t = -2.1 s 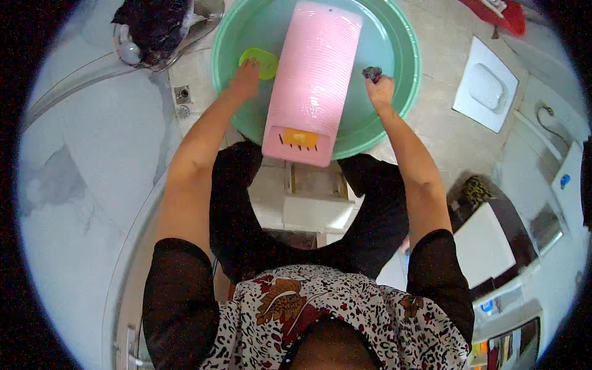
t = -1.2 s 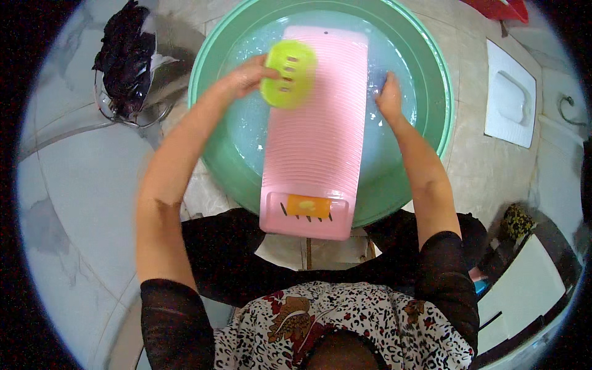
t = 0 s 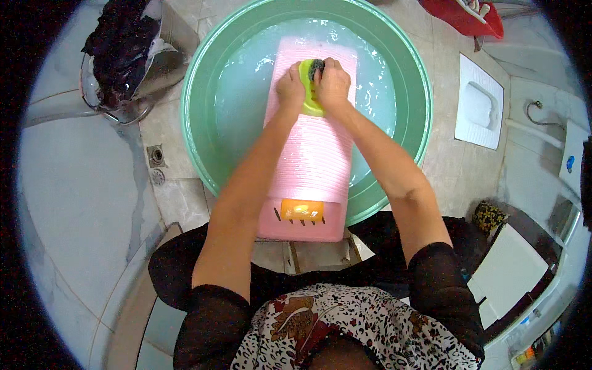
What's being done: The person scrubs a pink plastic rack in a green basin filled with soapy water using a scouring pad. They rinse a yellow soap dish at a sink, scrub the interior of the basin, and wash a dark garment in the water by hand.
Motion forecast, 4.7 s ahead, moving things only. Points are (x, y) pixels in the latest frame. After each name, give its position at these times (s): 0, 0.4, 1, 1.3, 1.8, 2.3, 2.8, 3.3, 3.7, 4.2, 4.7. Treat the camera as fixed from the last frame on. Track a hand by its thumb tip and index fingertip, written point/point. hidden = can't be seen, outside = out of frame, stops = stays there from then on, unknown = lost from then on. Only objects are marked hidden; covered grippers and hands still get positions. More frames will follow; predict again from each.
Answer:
lime-green plastic soap dish: (312, 87) (324, 86) (324, 83) (312, 69) (305, 78) (319, 94) (317, 74) (320, 73) (325, 66) (321, 59) (320, 57)
steel wool scouring pad: (316, 68) (326, 88) (332, 64) (343, 101) (351, 127) (342, 58) (329, 67) (323, 47) (338, 55) (355, 65) (366, 105)
left hand: (297, 66)/(299, 65) (313, 59)/(316, 58) (315, 58)/(320, 53) (302, 39)/(308, 39) (319, 95)/(303, 62) (328, 98)/(333, 72) (298, 62)/(321, 60) (305, 52)/(329, 49) (304, 52)/(327, 50) (314, 41)/(327, 40) (319, 39)/(323, 42)
right hand: (318, 72)/(324, 67) (325, 93)/(328, 83) (333, 67)/(341, 63) (346, 105)/(350, 95) (349, 122)/(357, 118) (339, 62)/(348, 54) (330, 75)/(337, 66) (333, 49)/(335, 38) (324, 83)/(332, 79) (363, 55)/(357, 53) (365, 104)/(372, 102)

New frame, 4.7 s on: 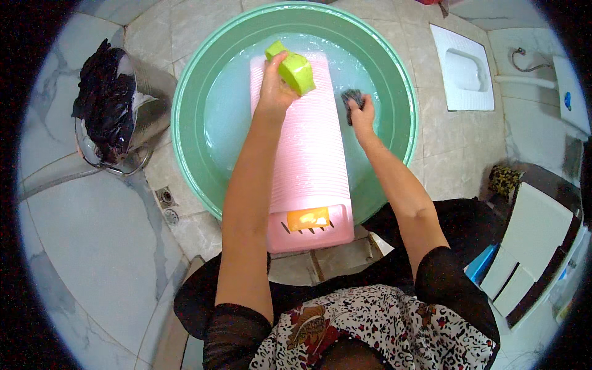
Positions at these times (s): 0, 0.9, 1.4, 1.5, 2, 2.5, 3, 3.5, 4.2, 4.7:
lime-green plastic soap dish: (291, 69) (299, 79) (303, 99) (305, 91) (305, 76) (295, 80) (303, 80) (306, 101) (311, 96) (301, 69)
steel wool scouring pad: (352, 102) (305, 48) (294, 62) (309, 44) (363, 125) (309, 89) (299, 88) (305, 74) (318, 47) (333, 60)
left hand: (285, 52)/(291, 54) (286, 60)/(301, 63) (289, 67)/(304, 67) (290, 73)/(300, 74) (293, 60)/(308, 64) (282, 61)/(286, 60) (298, 70)/(314, 70) (295, 71)/(309, 74) (305, 68)/(310, 75) (292, 57)/(284, 46)
right hand: (351, 102)/(357, 98) (306, 44)/(313, 44) (291, 67)/(299, 55) (301, 44)/(312, 37) (362, 119)/(368, 112) (302, 85)/(312, 76) (299, 75)/(310, 65) (298, 66)/(309, 56) (308, 48)/(313, 45) (312, 70)/(329, 55)

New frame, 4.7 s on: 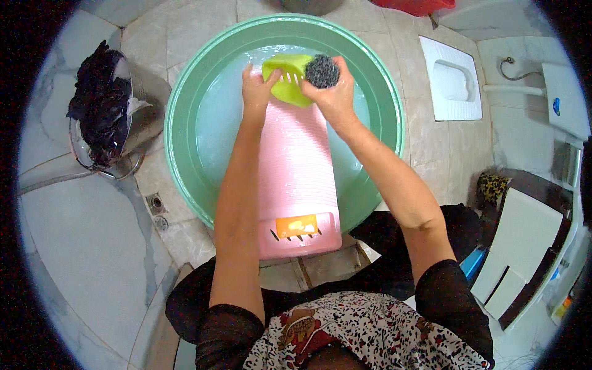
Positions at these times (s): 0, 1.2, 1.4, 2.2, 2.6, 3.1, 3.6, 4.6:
lime-green plastic soap dish: (290, 80) (293, 117) (297, 113) (281, 110) (295, 113) hidden hidden (280, 102)
steel wool scouring pad: (321, 71) (301, 63) (339, 83) (291, 124) (313, 71) (284, 85) (291, 89) (286, 83)
left hand: (282, 68)/(274, 57) (281, 80)/(296, 88) (285, 82)/(297, 87) (278, 87)/(288, 90) (293, 85)/(295, 82) (299, 88)/(290, 84) (302, 94)/(292, 90) (291, 96)/(279, 99)
right hand: (301, 81)/(317, 67) (299, 60)/(311, 59) (332, 78)/(339, 80) (284, 126)/(290, 112) (303, 61)/(306, 62) (284, 83)/(294, 78) (291, 80)/(301, 79) (291, 76)/(299, 71)

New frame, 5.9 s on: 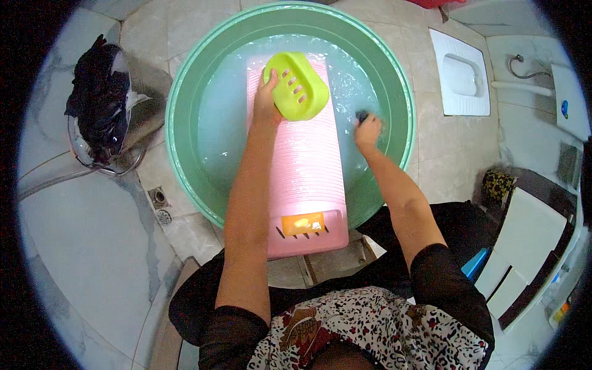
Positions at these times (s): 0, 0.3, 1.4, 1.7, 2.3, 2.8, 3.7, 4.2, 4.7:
lime-green plastic soap dish: (296, 86) (288, 92) (290, 74) (285, 73) (291, 82) (299, 67) (301, 85) (296, 93) (295, 93)
steel wool scouring pad: (363, 118) (339, 96) (330, 57) (282, 101) (308, 49) (321, 77) (350, 122) (309, 52) (349, 121)
left hand: (275, 69)/(284, 64) (275, 74)/(291, 76) (271, 77)/(279, 70) (275, 76)/(283, 71) (274, 69)/(285, 64) (282, 70)/(288, 67) (292, 73)/(306, 77) (283, 84)/(299, 82) (277, 77)/(289, 75)
right hand: (360, 110)/(368, 114) (338, 89)/(339, 85) (326, 47)/(335, 50) (281, 99)/(290, 96) (302, 46)/(314, 45) (310, 73)/(330, 71) (344, 112)/(355, 106) (300, 56)/(313, 51) (348, 110)/(357, 108)

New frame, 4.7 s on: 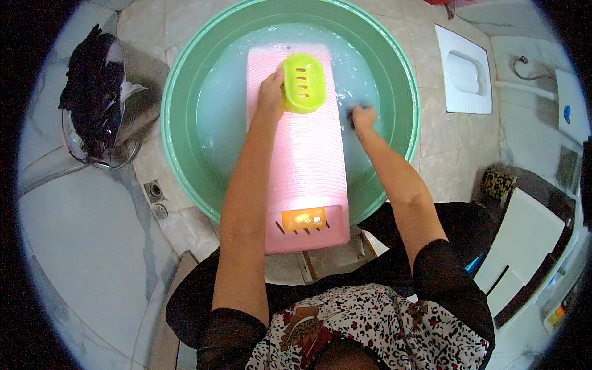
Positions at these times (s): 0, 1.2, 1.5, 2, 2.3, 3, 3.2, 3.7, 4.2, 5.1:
lime-green plastic soap dish: (302, 83) (305, 89) (278, 67) (232, 109) (238, 115) (232, 137) (290, 175) (276, 165) (273, 158) (292, 163)
steel wool scouring pad: (356, 114) (300, 59) (350, 58) (365, 108) (352, 117) (302, 153) (300, 164) (295, 150) (299, 150) (298, 157)
left hand: (285, 66)/(297, 64) (288, 69)/(289, 78) (259, 53)/(261, 60) (243, 116)/(234, 117) (234, 127)/(227, 124) (228, 157)/(231, 141) (258, 192)/(269, 167) (256, 180)/(249, 161) (249, 182)/(250, 161) (272, 178)/(266, 164)
right hand: (355, 102)/(364, 101) (303, 60)/(306, 56) (350, 60)/(358, 55) (351, 107)/(353, 101) (339, 121)/(342, 118) (307, 164)/(306, 142) (305, 177)/(300, 144) (307, 159)/(302, 132) (308, 148)/(315, 127) (308, 215)/(307, 203)

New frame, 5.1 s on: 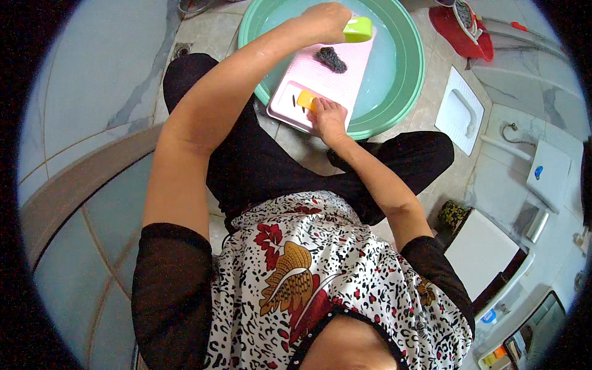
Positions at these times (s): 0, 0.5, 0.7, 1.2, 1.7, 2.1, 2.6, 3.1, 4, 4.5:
lime-green plastic soap dish: (354, 30) (349, 29) (346, 31) (342, 26) (364, 36) (366, 31) (368, 29) (366, 38) (394, 26) (535, 88)
yellow-orange soap bar: (310, 101) (304, 101) (309, 93) (368, 68) (378, 34) (374, 30) (374, 27) (372, 32) (403, 23) (549, 95)
left hand: (338, 31)/(337, 25) (336, 31)/(331, 26) (341, 27)/(341, 22) (334, 24)/(335, 15) (357, 31)/(365, 27) (355, 27)/(364, 21) (357, 23)/(363, 21) (350, 32)/(354, 31) (377, 18)/(378, 16) (552, 96)/(519, 78)
right hand: (311, 110)/(316, 99) (309, 107)/(312, 96) (310, 98)/(313, 92) (363, 56)/(360, 56) (385, 24)/(378, 25) (397, 28)/(395, 26) (405, 44)/(398, 42) (371, 83)/(370, 84) (415, 23)/(408, 27) (537, 116)/(521, 92)

